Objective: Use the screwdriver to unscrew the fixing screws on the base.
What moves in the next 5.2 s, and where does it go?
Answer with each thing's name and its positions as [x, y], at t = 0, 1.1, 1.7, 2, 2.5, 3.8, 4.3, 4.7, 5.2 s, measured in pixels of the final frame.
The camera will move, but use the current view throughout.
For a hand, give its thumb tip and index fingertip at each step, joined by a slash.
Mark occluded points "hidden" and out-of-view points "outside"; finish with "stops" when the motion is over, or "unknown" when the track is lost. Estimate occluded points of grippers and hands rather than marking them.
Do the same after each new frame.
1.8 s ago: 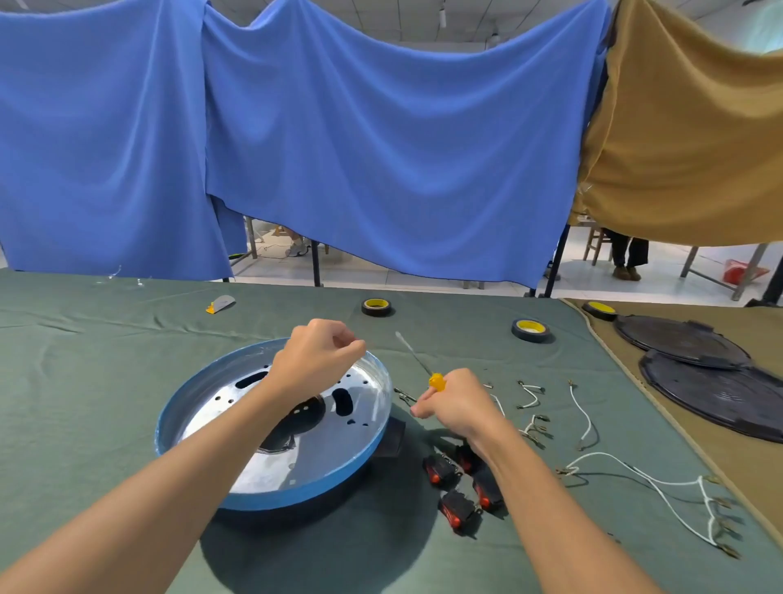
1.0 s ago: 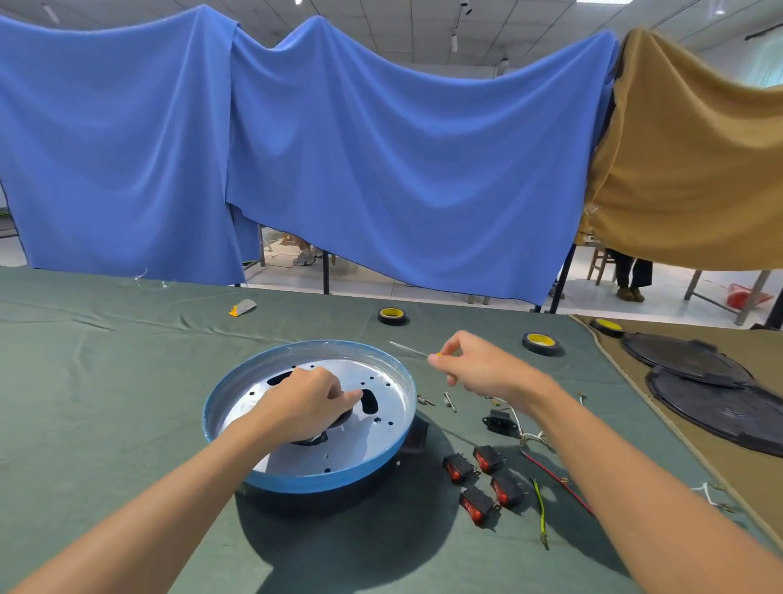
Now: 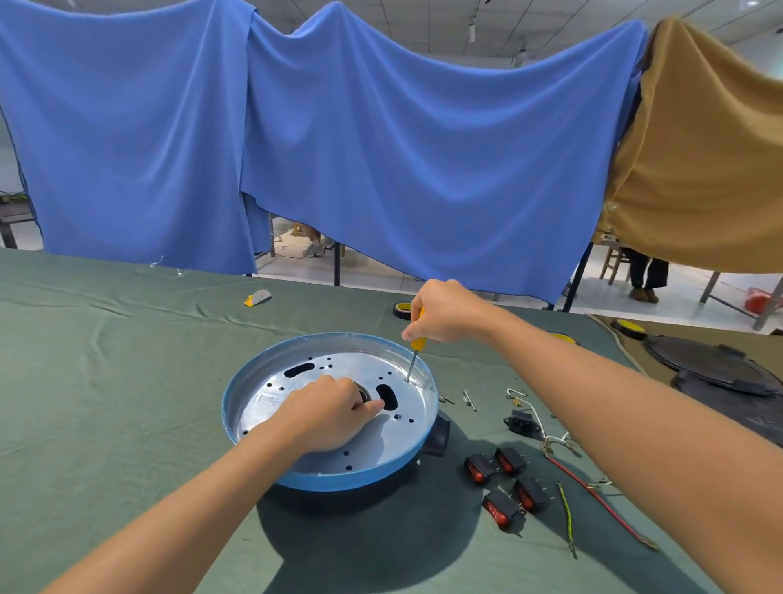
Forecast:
yellow-handled screwdriver: [417, 347] [410, 353] [402, 350] [401, 330] [433, 300] [411, 386] [434, 389] [442, 389] [443, 389]
round metal pan with blue rim: [330, 408] [333, 408] [327, 407] [324, 404] [272, 395] [284, 388] stops
left hand: [383, 396]/[341, 423] [377, 528]/[374, 423] [356, 496]/[372, 408] [355, 493]/[369, 402] [303, 471]/[324, 398] [319, 458]/[331, 399] stops
right hand: [403, 333]/[416, 335] [399, 344]/[411, 343] [396, 332]/[406, 329] [396, 313]/[402, 306] [431, 281]/[443, 271] [409, 405]/[417, 402] [429, 416]/[429, 413] [423, 419]/[439, 399] [429, 415]/[443, 404]

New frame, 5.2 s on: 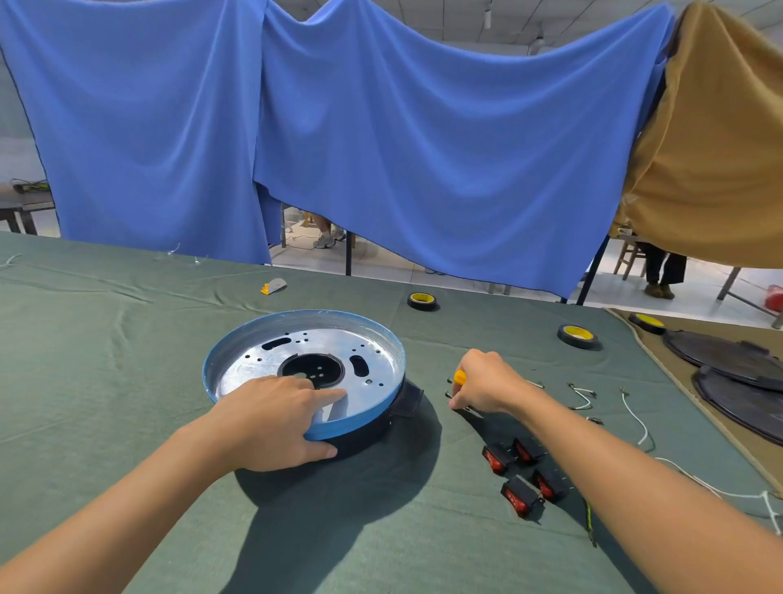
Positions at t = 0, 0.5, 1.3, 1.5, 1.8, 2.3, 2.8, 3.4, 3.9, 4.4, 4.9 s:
yellow-handled screwdriver: [460, 378] [451, 368] [453, 421] [459, 409] [455, 382] [445, 301] [432, 322] stops
round metal pan with blue rim: [305, 374] [305, 373] [333, 373] [330, 380] [333, 385] [337, 374] stops
round black appliance base: [319, 410] [319, 410] [337, 413] stops
left hand: [341, 439]/[350, 384] [342, 440]/[348, 388] [406, 440]/[390, 352] [373, 457]/[364, 379] [393, 446]/[366, 421] [387, 455]/[364, 393] [399, 385]/[379, 400] [392, 376]/[383, 394] [394, 374]/[387, 389] stops
right hand: [446, 404]/[460, 393] [438, 388]/[444, 383] [417, 393]/[414, 389] [434, 384]/[417, 378] [423, 365]/[421, 365] [427, 262]/[430, 270] [419, 282]/[426, 285] [416, 286]/[421, 287] [416, 285]/[421, 286] [422, 283]/[427, 285] [422, 282]/[426, 284]

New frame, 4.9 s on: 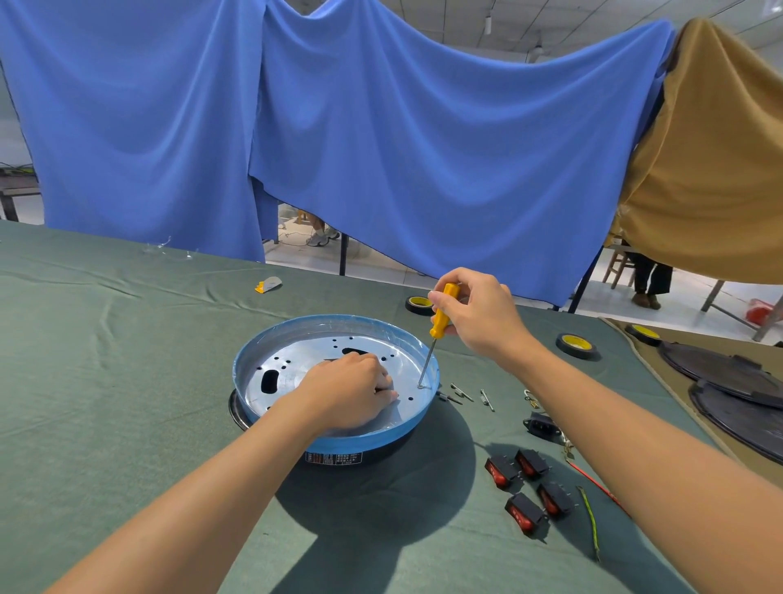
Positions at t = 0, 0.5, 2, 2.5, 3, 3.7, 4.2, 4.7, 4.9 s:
yellow-handled screwdriver: [437, 332] [436, 337] [430, 334] [429, 334] [422, 337] [415, 336] [435, 340] stops
right hand: [429, 288]/[433, 290] [423, 311]/[456, 314] [415, 338]/[428, 330] [431, 341]/[426, 335] [427, 346]/[425, 342] [420, 344]/[412, 341] [430, 339]/[442, 336] [422, 331]/[455, 342] [431, 339]/[436, 334]

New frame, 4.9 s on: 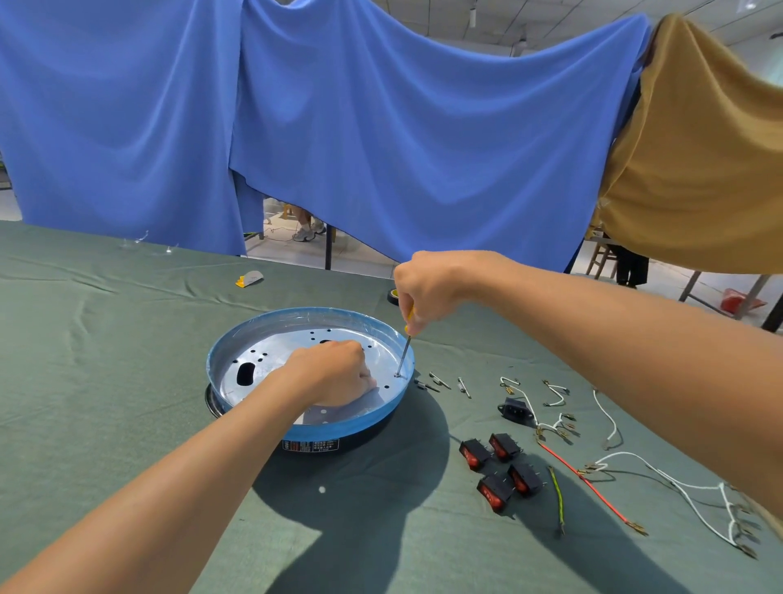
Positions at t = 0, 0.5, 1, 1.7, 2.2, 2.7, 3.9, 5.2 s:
right hand: [406, 328]/[412, 324] [394, 321]/[423, 328] [396, 335]/[398, 327] [408, 330]/[407, 325] [391, 320]/[417, 327] [389, 329]/[414, 325] [383, 321]/[412, 315] [392, 307]/[422, 318]

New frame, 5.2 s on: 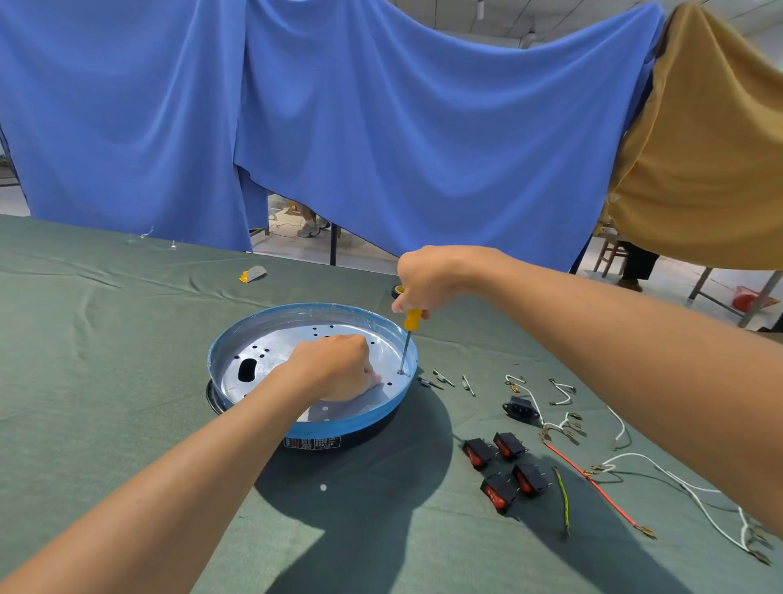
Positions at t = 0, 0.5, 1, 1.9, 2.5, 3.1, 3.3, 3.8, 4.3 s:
left hand: [379, 371]/[362, 376] [379, 372]/[362, 376] [378, 371]/[363, 376] [378, 371]/[361, 379] [379, 370]/[359, 382] [377, 370]/[359, 382] [378, 370]/[363, 379] [376, 370]/[361, 379] [375, 357]/[379, 357]
right hand: [395, 303]/[425, 314] [394, 311]/[427, 315] [396, 316]/[431, 319] [388, 320]/[423, 318] [408, 326]/[402, 324] [397, 328]/[406, 323] [393, 303]/[428, 317] [392, 308]/[432, 317] [394, 310]/[438, 315]

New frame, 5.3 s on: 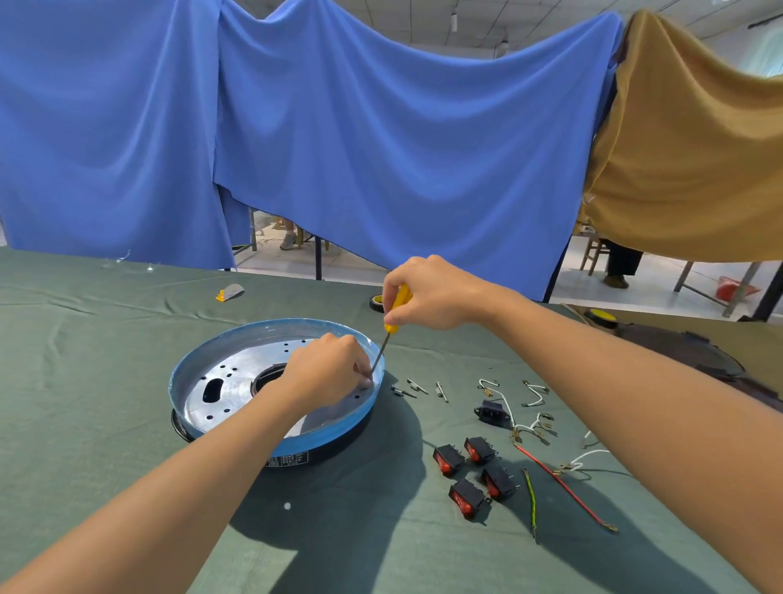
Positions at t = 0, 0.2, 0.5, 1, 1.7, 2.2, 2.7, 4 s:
yellow-handled screwdriver: [391, 326] [407, 315] [409, 313] [414, 328] [463, 322] [434, 337] [440, 341] [400, 322]
long silver screw: [368, 381] hidden hidden hidden [381, 345] [409, 359] [405, 351] [394, 410]
left hand: [371, 376]/[369, 378] [369, 372]/[366, 377] [373, 369]/[356, 370] [369, 372]/[359, 379] [379, 323]/[376, 329] [401, 332]/[397, 336] [388, 333]/[380, 344] [319, 450]/[324, 374]
right hand: [384, 316]/[386, 313] [398, 305]/[408, 304] [401, 299]/[413, 304] [417, 313]/[418, 324] [478, 278]/[473, 304] [403, 344]/[407, 356] [414, 363]/[415, 358] [383, 254]/[389, 301]

